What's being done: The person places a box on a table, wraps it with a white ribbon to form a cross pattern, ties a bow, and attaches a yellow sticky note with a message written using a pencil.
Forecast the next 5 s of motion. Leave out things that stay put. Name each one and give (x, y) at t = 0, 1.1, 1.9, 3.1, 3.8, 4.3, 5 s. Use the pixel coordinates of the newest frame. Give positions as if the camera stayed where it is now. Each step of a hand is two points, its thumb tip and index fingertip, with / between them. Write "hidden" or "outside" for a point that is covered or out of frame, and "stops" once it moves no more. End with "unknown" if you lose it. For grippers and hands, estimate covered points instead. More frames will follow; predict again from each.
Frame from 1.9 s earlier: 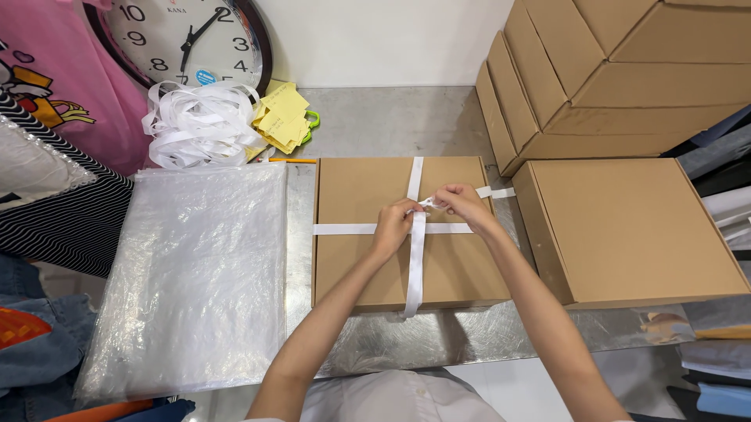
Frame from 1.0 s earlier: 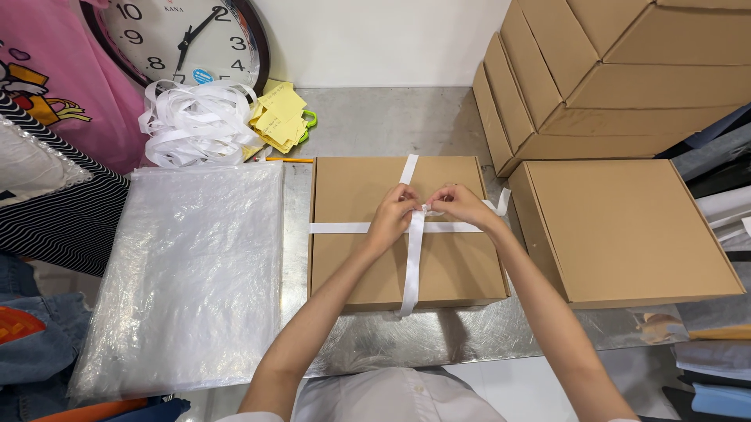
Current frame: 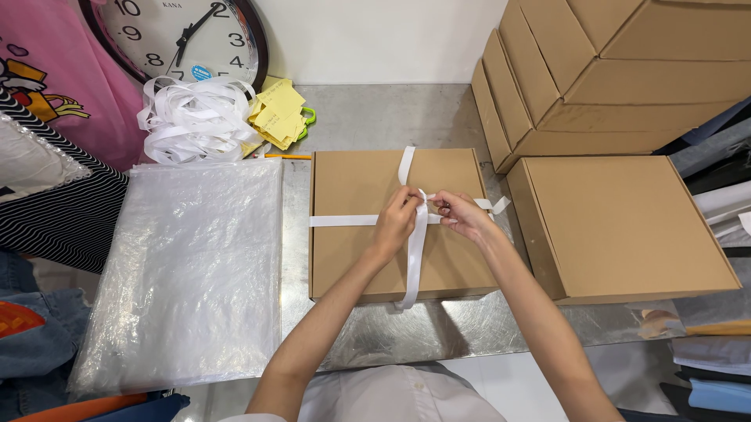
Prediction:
left hand: (413, 203)/(420, 207) (410, 214)/(416, 213) (418, 208)/(419, 206) (417, 211)/(419, 211) (425, 216)/(424, 213) (412, 215)/(412, 212) (408, 217)/(408, 215)
right hand: (430, 198)/(437, 198) (433, 202)/(432, 204) (435, 209)/(433, 200) (432, 197)/(427, 201) (430, 199)/(426, 207) stops

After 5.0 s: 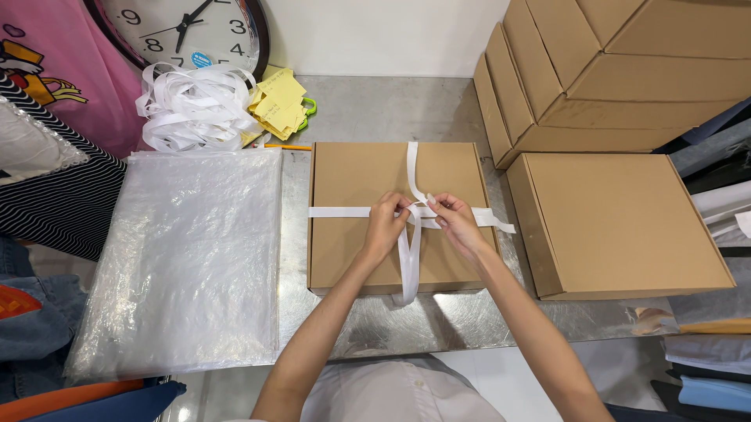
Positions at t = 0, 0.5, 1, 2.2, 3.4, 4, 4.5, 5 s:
long white ribbon: (418, 211) (419, 212) (414, 211) (419, 218) (415, 216) (410, 214) (399, 215) (388, 215)
left hand: (408, 210)/(407, 208) (411, 211)/(410, 210) (421, 218)/(422, 213) (417, 220)/(420, 214) (409, 217)/(411, 210) (404, 214)/(408, 208) (394, 217)/(395, 212) (385, 220)/(389, 214)
right hand: (427, 198)/(428, 200) (429, 201)/(427, 205) (421, 205)/(420, 208) (425, 215)/(425, 213) (442, 205)/(427, 208) (445, 213)/(427, 201) (482, 209)/(480, 201) (475, 214)/(514, 208)

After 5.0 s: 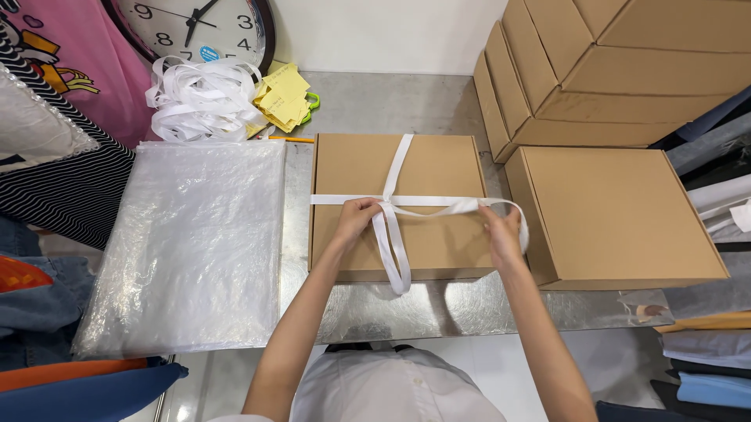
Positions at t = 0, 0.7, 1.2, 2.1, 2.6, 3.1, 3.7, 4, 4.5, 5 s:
long white ribbon: (387, 204) (404, 214) (405, 191) (395, 198) (396, 199) (390, 205) (402, 203) (397, 204) (416, 208) (382, 196)
left hand: (385, 209)/(388, 203) (399, 218)/(406, 210) (403, 177)/(410, 176) (403, 145)/(403, 152) (405, 149)/(402, 154) (395, 156)/(404, 164) (406, 154)/(415, 161) (398, 150)/(407, 161) (318, 162)/(319, 176) (261, 165)/(266, 180)
right hand: (472, 203)/(510, 198) (407, 168)/(408, 170) (404, 179)/(403, 178) (391, 212)/(392, 216) (369, 222)/(365, 227) (363, 237)/(361, 247) (386, 188)/(383, 196) (376, 197)/(380, 202) (448, 202)/(453, 202) (492, 212)/(491, 204)

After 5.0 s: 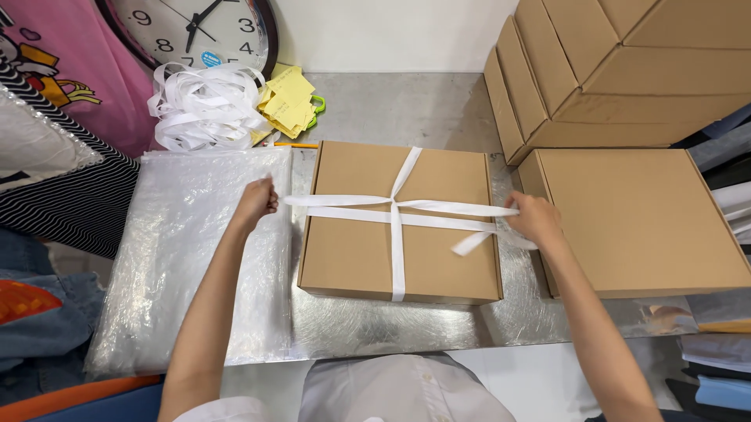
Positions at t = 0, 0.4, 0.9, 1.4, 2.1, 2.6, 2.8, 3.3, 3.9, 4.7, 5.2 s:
long white ribbon: (394, 205) (396, 211) (401, 205) (409, 215) (412, 217) (408, 216) (407, 216) (409, 214) (410, 207) stops
left hand: (269, 174)/(275, 190) (347, 192)/(334, 175) (383, 206)/(379, 201) (368, 218)/(366, 222) (381, 215)/(376, 216) (384, 206)/(379, 208) (384, 206)/(380, 210) (371, 208)/(368, 209) (370, 208)/(368, 211) (389, 206)/(391, 212) (393, 174)/(396, 168)
right hand: (508, 219)/(507, 210) (467, 226)/(462, 199) (425, 210)/(425, 208) (438, 221)/(435, 227) (422, 219)/(428, 233) (419, 216)/(417, 235) (414, 223)/(413, 231) (441, 213)/(441, 211) (445, 213)/(440, 207) (439, 214)/(411, 212) (439, 215)/(412, 213)

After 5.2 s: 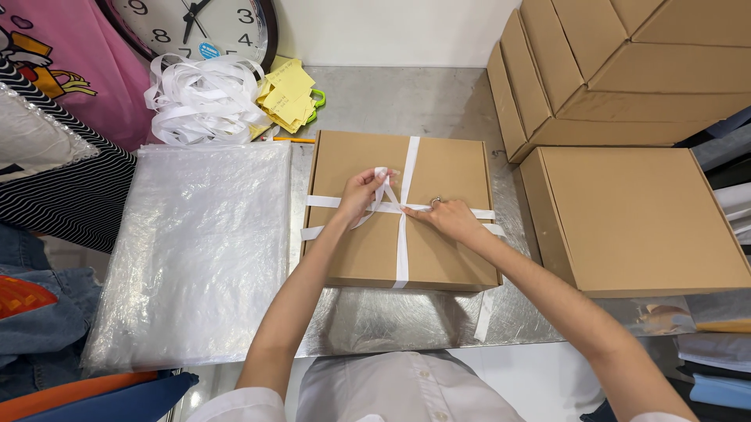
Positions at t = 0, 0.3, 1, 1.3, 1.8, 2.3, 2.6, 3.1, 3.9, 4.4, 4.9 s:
left hand: (388, 172)/(392, 167) (408, 205)/(412, 191) (403, 205)/(415, 185) (402, 205)/(411, 184) (394, 216)/(404, 201) (398, 207)/(398, 201) (397, 204)/(394, 199) (395, 208)/(398, 194) (403, 198)/(405, 205) (374, 212)/(371, 209) (354, 212)/(349, 205)
right hand: (434, 214)/(407, 212) (431, 214)/(412, 209) (440, 205)/(445, 218) (435, 178)/(429, 184) (414, 201)/(423, 185) (402, 200)/(395, 187) (411, 213)/(399, 190) (407, 195)/(401, 200) (417, 212)/(408, 207) (433, 215)/(427, 215) (452, 210)/(446, 211)

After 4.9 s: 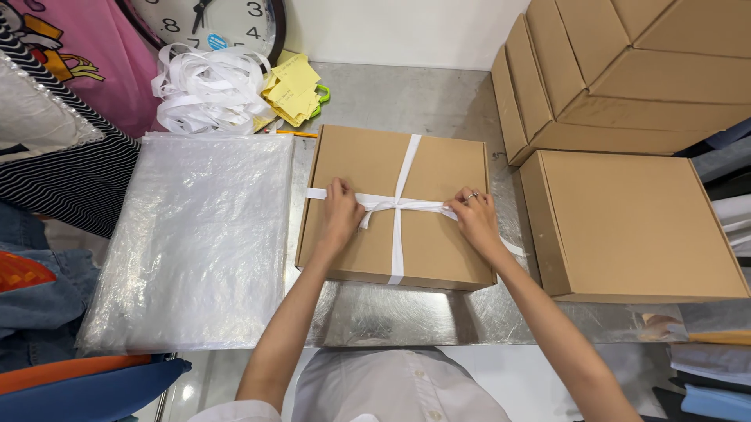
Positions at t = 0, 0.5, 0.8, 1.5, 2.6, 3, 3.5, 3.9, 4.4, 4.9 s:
brown cardboard box: (400, 204) (400, 204) (400, 204) (400, 201) (392, 185) stops
yellow sticky note: hidden hidden hidden hidden hidden (273, 93) (258, 67) (264, 75) (265, 72) (215, 31)
pile of yellow sticky notes: (293, 89) (293, 89) (293, 89) (293, 89) (293, 89) (293, 89) (293, 89) (293, 89) (293, 89) (290, 72)
left hand: (356, 206)/(351, 198) (379, 213)/(370, 203) (347, 198)/(340, 192) (313, 192)/(311, 201) (298, 111)/(292, 111) (283, 96)/(281, 92) (266, 85)/(254, 68) (279, 94)/(269, 77) (260, 89)/(252, 71) (224, 69)/(213, 54)
right hand: (454, 207)/(448, 208) (468, 228)/(471, 211) (473, 217)/(477, 193) (470, 199)/(491, 184) (362, 139)/(359, 141) (362, 140)/(360, 142) (364, 144)/(361, 145) (299, 103)/(314, 66) (295, 76)/(287, 72) (272, 48)/(295, 16)

